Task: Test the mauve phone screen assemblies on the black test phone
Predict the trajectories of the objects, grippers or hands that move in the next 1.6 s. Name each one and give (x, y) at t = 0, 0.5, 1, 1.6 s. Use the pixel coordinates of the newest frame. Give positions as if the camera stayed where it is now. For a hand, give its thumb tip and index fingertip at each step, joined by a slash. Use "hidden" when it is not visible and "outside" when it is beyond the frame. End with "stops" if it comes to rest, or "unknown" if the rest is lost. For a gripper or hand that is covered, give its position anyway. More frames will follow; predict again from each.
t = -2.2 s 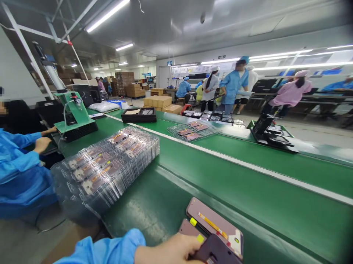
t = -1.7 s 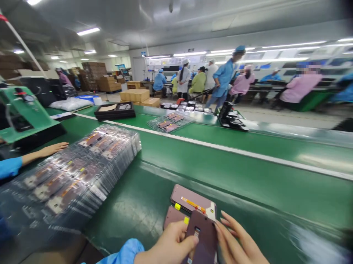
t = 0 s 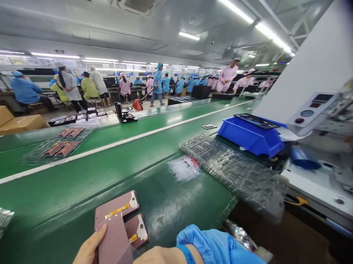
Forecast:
mauve phone screen assembly: hidden hidden (103, 236) (122, 242)
clear protective film: hidden (189, 171) (182, 172) hidden

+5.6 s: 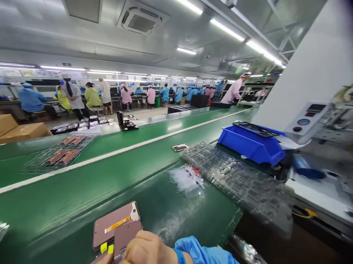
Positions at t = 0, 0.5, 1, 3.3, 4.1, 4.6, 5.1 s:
mauve phone screen assembly: hidden hidden (101, 256) hidden (163, 196) (166, 200) (133, 238)
black and silver phone frame: (180, 147) (180, 147) (180, 147) (180, 147) (147, 145) (86, 240) outside
clear protective film: hidden (146, 243) (187, 180) hidden hidden hidden hidden

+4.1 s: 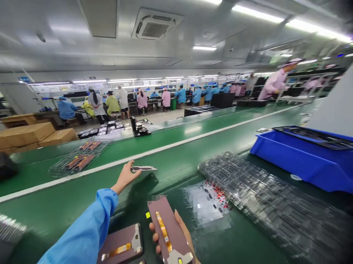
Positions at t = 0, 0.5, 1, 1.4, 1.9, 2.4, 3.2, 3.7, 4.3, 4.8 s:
mauve phone screen assembly: (169, 232) (177, 232) outside outside outside outside outside outside outside (125, 252)
black and silver phone frame: (143, 169) outside outside outside outside outside outside outside outside (118, 262)
left hand: (142, 170)/(136, 162) outside/(83, 232) outside outside outside outside outside outside outside/(92, 260) outside
right hand: (176, 211)/(153, 221) (181, 216)/(166, 214) outside outside outside outside outside outside outside outside

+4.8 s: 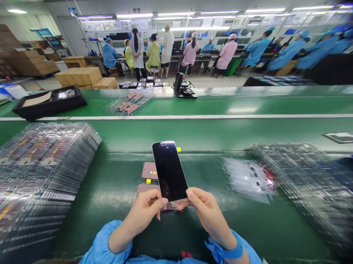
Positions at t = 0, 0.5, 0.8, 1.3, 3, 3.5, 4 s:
mauve phone screen assembly: (170, 171) (170, 171) (171, 174) (162, 190) (146, 128) (104, 137) (104, 137)
black and silver phone frame: (170, 172) (170, 172) (171, 175) (162, 192) (146, 130) (104, 138) (104, 138)
clear plastic tray: (33, 166) (33, 166) (33, 166) (33, 166) (33, 166) outside hidden
left hand: (168, 198)/(162, 210) (166, 195)/(161, 208) (166, 196)/(168, 202) (150, 179)/(153, 169) (128, 127)/(127, 124) (76, 146)/(69, 145) (21, 112)/(26, 116)
right hand: (186, 191)/(181, 200) (189, 188)/(176, 197) (185, 191)/(174, 187) (178, 205)/(167, 204) (202, 165)/(191, 166) unknown

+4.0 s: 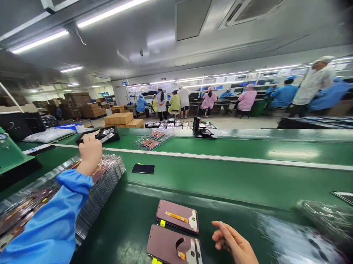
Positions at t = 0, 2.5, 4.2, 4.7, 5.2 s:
mauve phone screen assembly: (174, 247) (174, 247) (192, 209) stops
clear plastic tray: (52, 183) outside outside stops
left hand: (97, 143)/(97, 145) (154, 198)/(158, 195) unknown
right hand: (220, 225)/(211, 226) outside (203, 215)/(195, 219) unknown

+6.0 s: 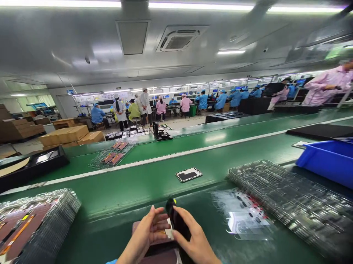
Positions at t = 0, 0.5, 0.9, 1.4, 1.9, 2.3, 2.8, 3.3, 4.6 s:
mauve phone screen assembly: (178, 221) (190, 221) (189, 213) (188, 219) (192, 225) (167, 238) (166, 243) (169, 241) outside
black and silver phone frame: (189, 175) (189, 175) (182, 171) (158, 173) (139, 246) outside outside outside (138, 258)
left hand: (154, 206)/(165, 209) (154, 179)/(154, 180) (176, 184)/(170, 172) (152, 171)/(145, 165) (129, 249)/(134, 216) outside/(143, 227) outside/(147, 229) outside/(149, 229) outside/(147, 229)
right hand: (174, 230)/(174, 208) (192, 201)/(177, 207) (197, 200)/(177, 202) (195, 204)/(177, 207) (198, 227)/(185, 204) outside/(164, 236) outside/(163, 238) outside/(163, 235) outside/(152, 257)

